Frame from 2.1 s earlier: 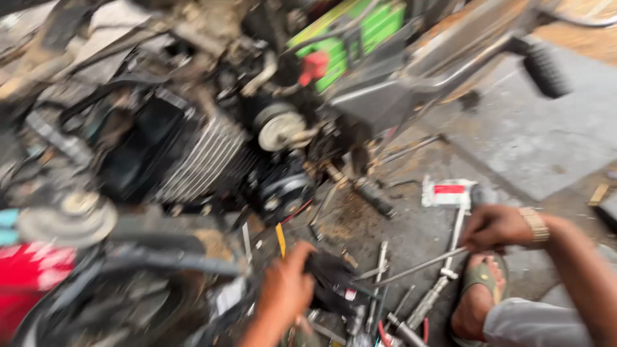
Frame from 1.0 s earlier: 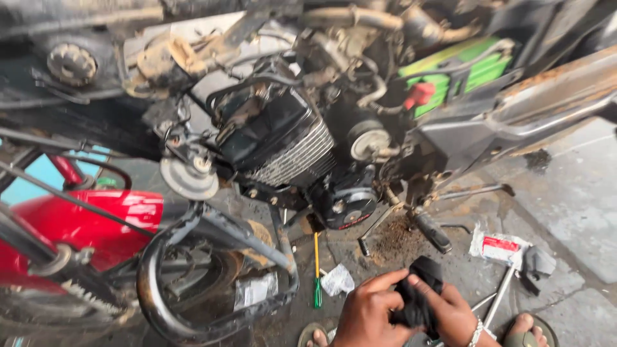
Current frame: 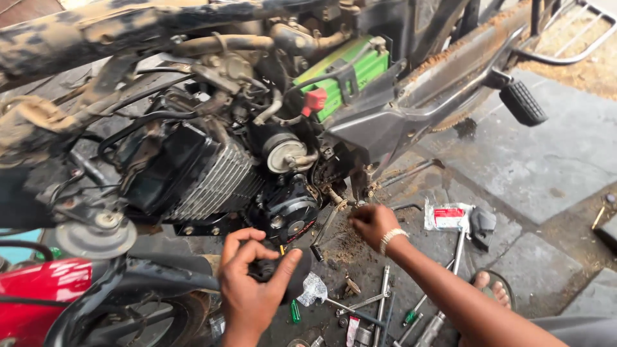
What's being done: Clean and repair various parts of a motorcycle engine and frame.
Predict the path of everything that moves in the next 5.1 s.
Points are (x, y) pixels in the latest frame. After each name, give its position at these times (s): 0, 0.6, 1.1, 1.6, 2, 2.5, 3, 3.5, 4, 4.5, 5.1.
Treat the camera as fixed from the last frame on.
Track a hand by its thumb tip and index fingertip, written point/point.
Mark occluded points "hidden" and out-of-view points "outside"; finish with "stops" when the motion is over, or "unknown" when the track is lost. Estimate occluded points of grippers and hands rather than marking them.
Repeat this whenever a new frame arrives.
black cloth rag: (280, 272) (285, 217) (287, 217) (287, 217) (285, 219) (295, 222) (295, 223) (294, 220) (288, 230) (290, 235) hidden
left hand: (295, 255)/(273, 261) (291, 203)/(280, 202) (292, 208)/(282, 206) (295, 210)/(285, 207) (294, 212)/(285, 210) (310, 217)/(305, 212) (309, 217)/(303, 212) (308, 215)/(302, 210) (304, 228)/(301, 222) (307, 230)/(301, 222) (305, 254)/(300, 249)
right hand: (350, 221)/(350, 218) (317, 204)/(319, 204) (317, 202)/(318, 200) (316, 200)/(317, 196) (316, 199)/(315, 196) (317, 197)/(315, 194) (318, 199)/(318, 196) (323, 202)/(319, 191) (323, 206)/(325, 201) (321, 203)/(320, 201) (315, 201)/(315, 196)

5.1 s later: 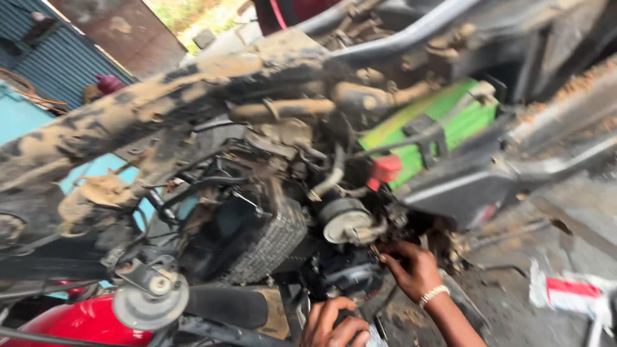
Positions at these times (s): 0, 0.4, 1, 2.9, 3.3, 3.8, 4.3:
left hand: (365, 333)/(359, 325) outside/(341, 344) outside unknown
right hand: (384, 258)/(384, 251) (374, 246)/(376, 241) (376, 239)/(377, 228) (571, 337)/outside outside outside outside

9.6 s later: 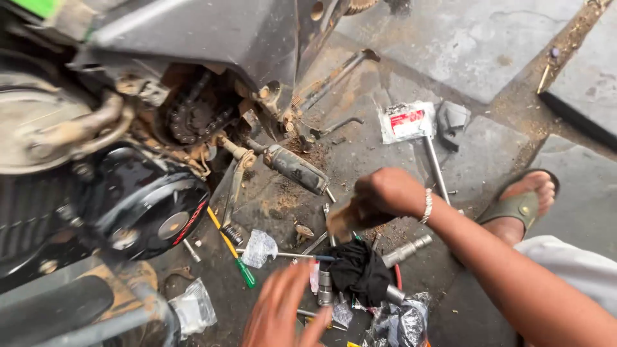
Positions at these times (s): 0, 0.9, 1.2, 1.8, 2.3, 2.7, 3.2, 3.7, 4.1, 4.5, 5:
long steel screwdriver with green handle: hidden (346, 242) (346, 237) (410, 197) (363, 224) (384, 201) (362, 212) (373, 207) (374, 205) (398, 208) (380, 205)
curved metal sprocket guard: (349, 218) (331, 179) (337, 170) (352, 166) (353, 170) (351, 167) (351, 162) (350, 165) (357, 168) (354, 170) (360, 165)
left hand: (327, 312)/(307, 266) (322, 181)/(318, 163) (327, 172)/(323, 152) (336, 169)/(336, 146) (340, 155)/(339, 153) (337, 157)/(334, 152) (338, 157)/(334, 153) (335, 156)/(332, 151) (355, 163)/(339, 161) (360, 157)/(341, 156) (359, 180)/(348, 153)
right hand: (360, 201)/(361, 191) (371, 299)/(368, 292) (355, 253)/(354, 238) (415, 204)/(400, 184) (372, 237)/(366, 219) (389, 223)/(379, 207) (373, 218)/(362, 205) (384, 212)/(372, 196) (377, 210)/(366, 194) (398, 212)/(391, 197) (385, 217)/(372, 189)

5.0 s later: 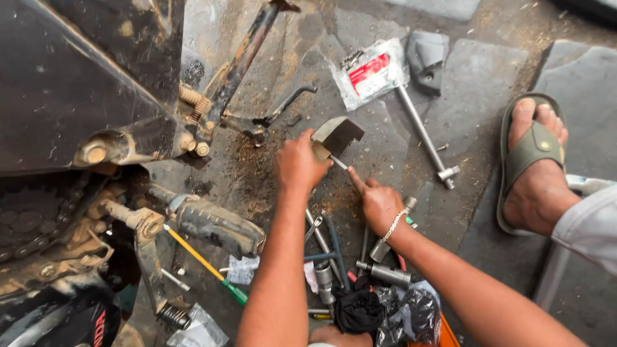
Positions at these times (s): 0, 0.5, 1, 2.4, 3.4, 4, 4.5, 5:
long steel screwdriver with green handle: (364, 183) (366, 176) (365, 182) (349, 193) (367, 183) (365, 169) (365, 179) (366, 175)
curved metal sprocket guard: (330, 145) (327, 138) (331, 140) (326, 135) (325, 132) (324, 135) (323, 128) (321, 130)
left hand: (333, 163)/(313, 133) (331, 154)/(307, 128) (332, 155)/(311, 127) (329, 152)/(303, 125) (328, 148)/(303, 123) stops
right hand: (373, 196)/(352, 166) (370, 179)/(346, 159) (375, 205)/(363, 186) (347, 192)/(337, 182) (359, 184)/(348, 170) (356, 176)/(346, 165) (362, 183)/(345, 159) (369, 174)/(349, 151)

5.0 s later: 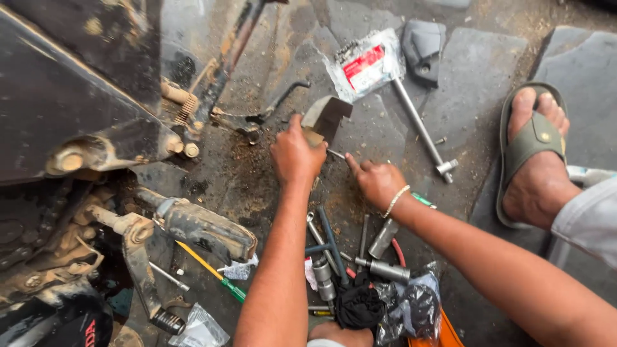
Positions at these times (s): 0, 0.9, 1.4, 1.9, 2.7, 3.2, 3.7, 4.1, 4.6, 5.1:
long steel screwdriver with green handle: (368, 171) (367, 184) (362, 197) (358, 196) (366, 195) (353, 180) (365, 200) (363, 194) (357, 179) (359, 174)
curved metal sprocket guard: (321, 125) (318, 125) (316, 123) (316, 126) (308, 127) stops
left hand: (324, 144)/(299, 117) (323, 144)/(297, 120) (323, 142)/(295, 117) (326, 144)/(295, 119) (322, 140)/(287, 121) stops
right hand: (371, 170)/(351, 146) (346, 190)/(339, 180) (346, 201)/(335, 182) (334, 195)/(333, 187) (330, 189)/(342, 191) (333, 183)/(336, 177) (337, 193)/(333, 178) (337, 187)/(330, 178) (340, 183)/(339, 179) (343, 179)/(341, 176)

